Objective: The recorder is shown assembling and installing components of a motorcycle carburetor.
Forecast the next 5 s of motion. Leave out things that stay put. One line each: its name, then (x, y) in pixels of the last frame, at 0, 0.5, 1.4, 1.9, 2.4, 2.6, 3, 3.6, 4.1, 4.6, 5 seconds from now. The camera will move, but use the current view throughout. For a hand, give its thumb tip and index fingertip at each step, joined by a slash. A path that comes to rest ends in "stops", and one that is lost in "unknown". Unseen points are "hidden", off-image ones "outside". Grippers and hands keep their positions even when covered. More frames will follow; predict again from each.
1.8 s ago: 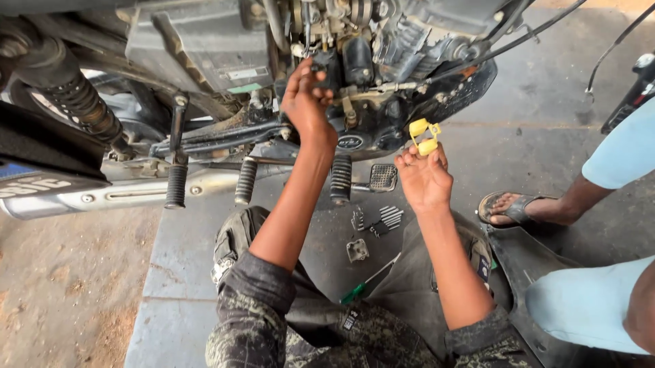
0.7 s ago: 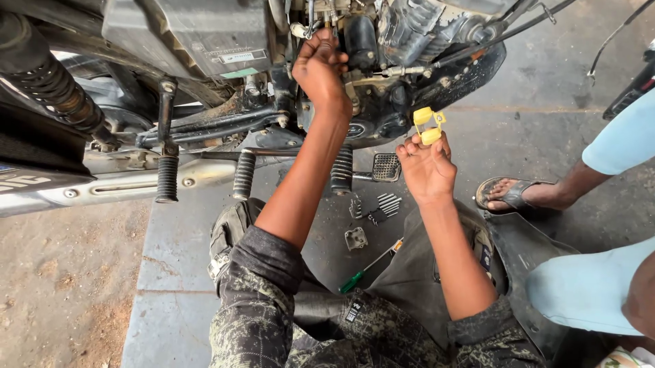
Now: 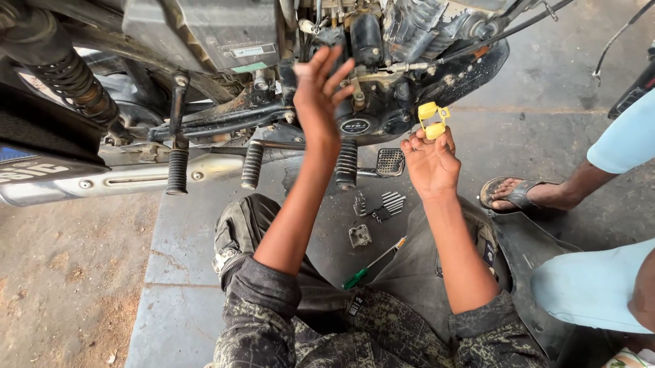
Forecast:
yellow plastic carburetor float: (433, 120) (439, 110) (453, 118) (461, 122) (469, 122) (468, 121) (472, 121) (474, 114) (472, 116) (478, 113) (481, 109)
left hand: (304, 72)/(329, 53) (363, 200)/(351, 160) (354, 196)/(351, 190) (383, 163)/(378, 135) (369, 168)/(378, 148) (370, 165)/(377, 150) (367, 163)/(374, 153) (367, 163)/(373, 154) (368, 164)/(375, 156) (366, 163)/(372, 157) (357, 168)/(366, 160)
right hand: (446, 138)/(437, 130) (451, 133)/(442, 126) (461, 141)/(454, 130) (471, 145)/(464, 136) (477, 149)/(472, 136) (477, 145)/(470, 136) (479, 145)/(474, 134) (477, 140)/(473, 131) (479, 137)/(472, 128) (483, 134)/(478, 126) (480, 137)/(479, 126)

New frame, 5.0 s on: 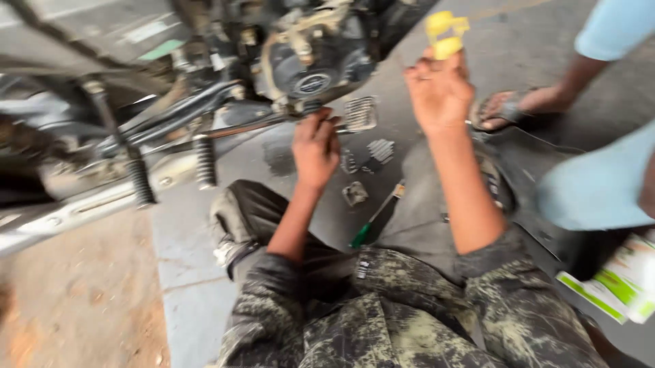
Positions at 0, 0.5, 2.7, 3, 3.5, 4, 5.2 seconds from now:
left hand: (327, 135)/(334, 123) (330, 136)/(336, 125) outside outside outside outside outside
right hand: (451, 68)/(448, 54) (462, 63)/(454, 55) (467, 59)/(459, 43) stops

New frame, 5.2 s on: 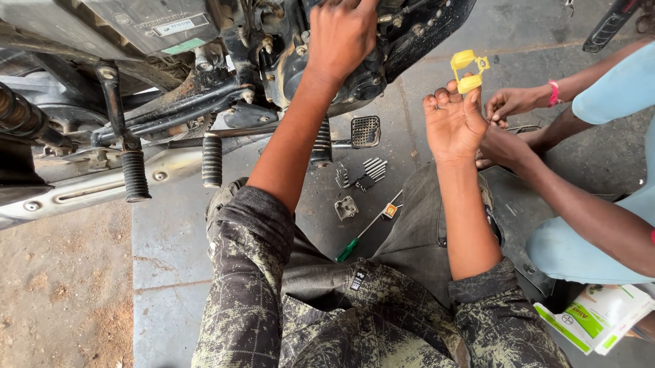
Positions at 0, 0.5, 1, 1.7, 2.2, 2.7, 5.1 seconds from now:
yellow plastic carburetor float: (469, 72) (453, 67) (452, 65) (451, 65) (453, 69) (457, 66) hidden
left hand: (368, 9)/outside (376, 4)/(373, 1) (372, 9)/outside outside (361, 11)/outside (294, 8)/(290, 10) (284, 0)/(291, 18)
right hand: (477, 93)/(471, 77) (463, 88)/(456, 77) (460, 85)/(454, 78) (462, 82)/(454, 76) (463, 84)/(454, 75) (466, 88)/(459, 74) unknown

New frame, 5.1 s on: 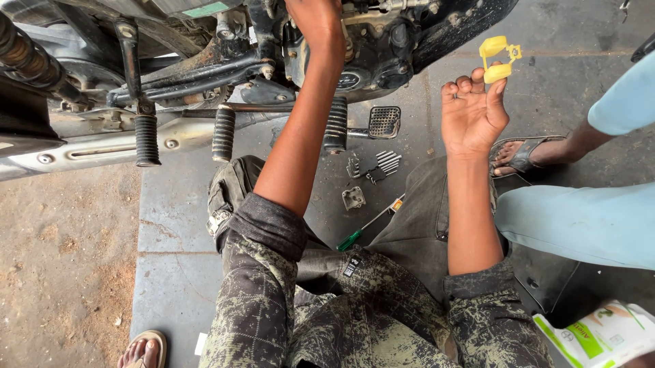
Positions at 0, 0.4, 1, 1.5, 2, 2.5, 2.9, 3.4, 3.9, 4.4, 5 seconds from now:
yellow plastic carburetor float: hidden (498, 58) (494, 58) (497, 56) (497, 56) (483, 56) (481, 58) (488, 62) stops
left hand: outside outside outside outside outside outside outside (356, 0)/outside outside/(343, 5) (368, 16)/(363, 12) (353, 24)/(362, 6)

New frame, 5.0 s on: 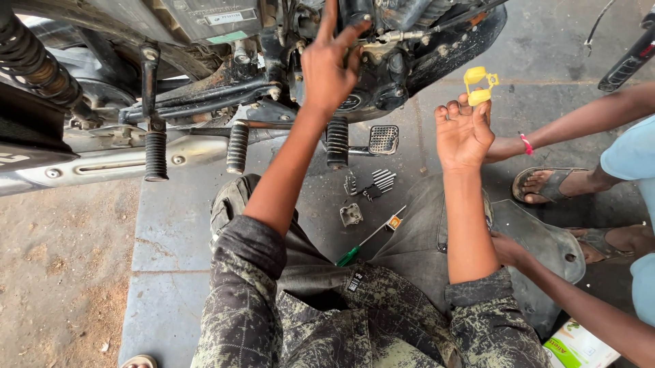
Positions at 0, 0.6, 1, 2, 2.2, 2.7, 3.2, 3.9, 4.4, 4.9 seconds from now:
yellow plastic carburetor float: (479, 86) (481, 86) (488, 86) (481, 81) (485, 82) (500, 90) (496, 88) (494, 86) (489, 84) (479, 88)
left hand: (358, 49)/(367, 33) (393, 21)/(367, 49) (393, 10)/(365, 28) outside/(335, 6) outside/(334, 0) outside/(330, 4) outside/(319, 3) (315, 42)/(323, 24) (277, 70)/(314, 42) (361, 152)/(370, 136)
right hand: (486, 106)/(481, 99) (488, 106)/(483, 102) (493, 108)/(488, 98) (488, 102)/(482, 93) (491, 105)/(485, 94) (505, 110)/(499, 97) (502, 110)/(496, 96) (501, 107)/(495, 94) (495, 107)/(489, 91) (487, 109)/(480, 97)

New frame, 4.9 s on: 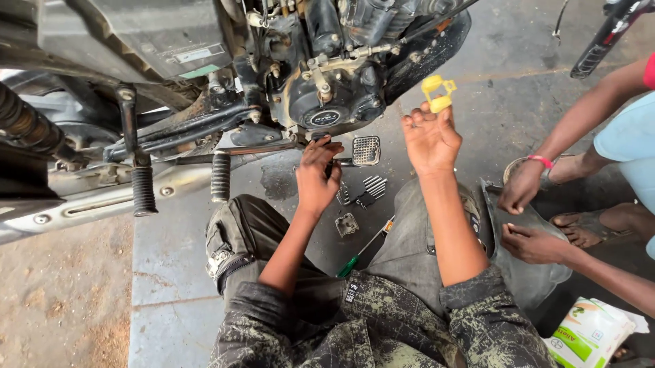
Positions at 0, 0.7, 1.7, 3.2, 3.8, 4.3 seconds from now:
yellow plastic carburetor float: (438, 93) (393, 77) (358, 85) (442, 111) (454, 122) (469, 124)
left hand: (334, 166)/(340, 150) (289, 136)/(299, 94) (262, 134)/(301, 90) (371, 114)/(403, 100) (383, 111)/(412, 100) (389, 111)/(420, 101)
right hand: (448, 112)/(441, 101) (402, 104)/(393, 84) (375, 110)/(362, 100) (449, 134)/(445, 124) (458, 143)/(452, 135) (472, 150)/(468, 137)

